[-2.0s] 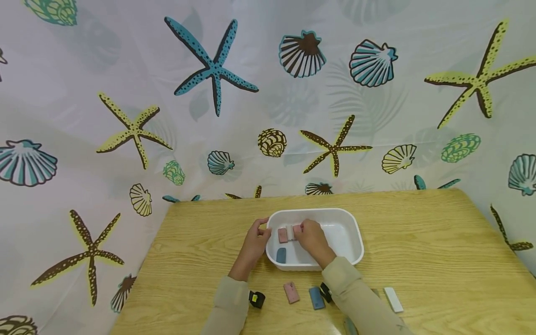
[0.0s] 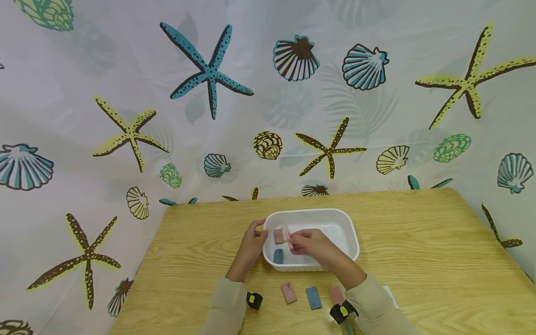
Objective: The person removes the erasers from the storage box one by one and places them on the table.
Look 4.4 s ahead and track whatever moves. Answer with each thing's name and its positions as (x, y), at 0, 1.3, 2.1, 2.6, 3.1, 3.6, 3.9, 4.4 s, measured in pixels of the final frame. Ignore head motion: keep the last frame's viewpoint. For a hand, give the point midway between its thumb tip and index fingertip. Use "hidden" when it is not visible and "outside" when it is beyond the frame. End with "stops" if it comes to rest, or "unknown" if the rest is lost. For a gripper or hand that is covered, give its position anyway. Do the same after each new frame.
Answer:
pink eraser: (290, 242) (313, 300) (317, 324) (316, 326) stops
right hand: (290, 235) (312, 291) (314, 318) (317, 319) (316, 318) (309, 280) (304, 256) (291, 249)

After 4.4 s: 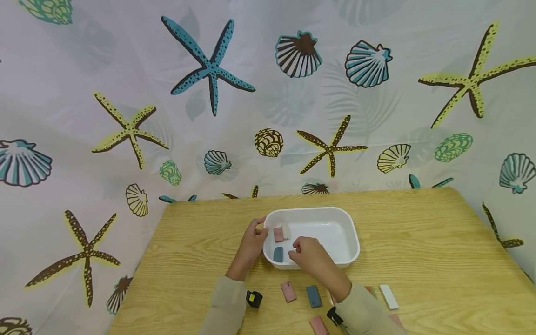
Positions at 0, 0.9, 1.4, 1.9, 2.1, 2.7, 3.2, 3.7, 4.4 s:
blue eraser: (278, 254) (276, 257) (273, 254) (274, 247) (277, 246) (288, 245) (295, 253) (294, 284) (287, 316)
right hand: (291, 247) (277, 245) (274, 240) (276, 246) (279, 242) (288, 235) (295, 246) (294, 273) (287, 307)

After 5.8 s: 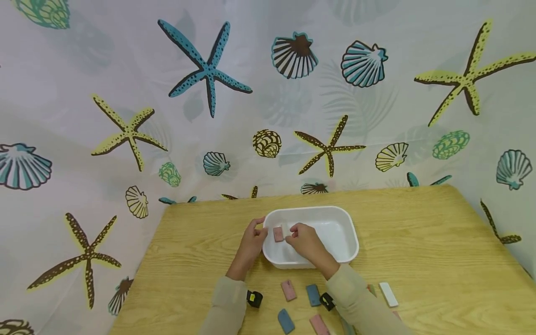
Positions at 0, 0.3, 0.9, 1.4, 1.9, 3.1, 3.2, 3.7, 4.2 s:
off-white eraser: (286, 231) (285, 228) (284, 230) (282, 240) (296, 270) (396, 285) (401, 285) (403, 290) (405, 294)
right hand: (289, 231) (286, 228) (285, 229) (284, 233) (298, 261) (392, 277) (396, 279) (397, 284) (393, 267)

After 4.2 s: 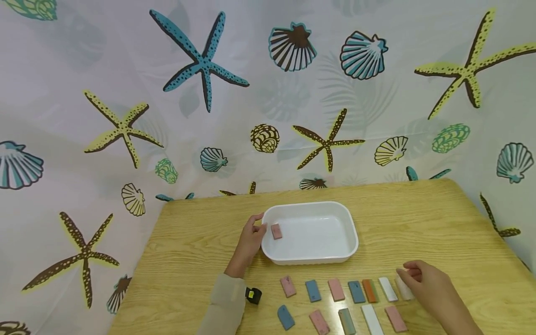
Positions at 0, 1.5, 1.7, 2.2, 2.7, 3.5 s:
pink eraser: (276, 232) (276, 231) (273, 231) (274, 234) (284, 240) (342, 258)
right hand: (393, 262) (279, 228) (277, 227) (277, 231) (283, 233) (335, 248)

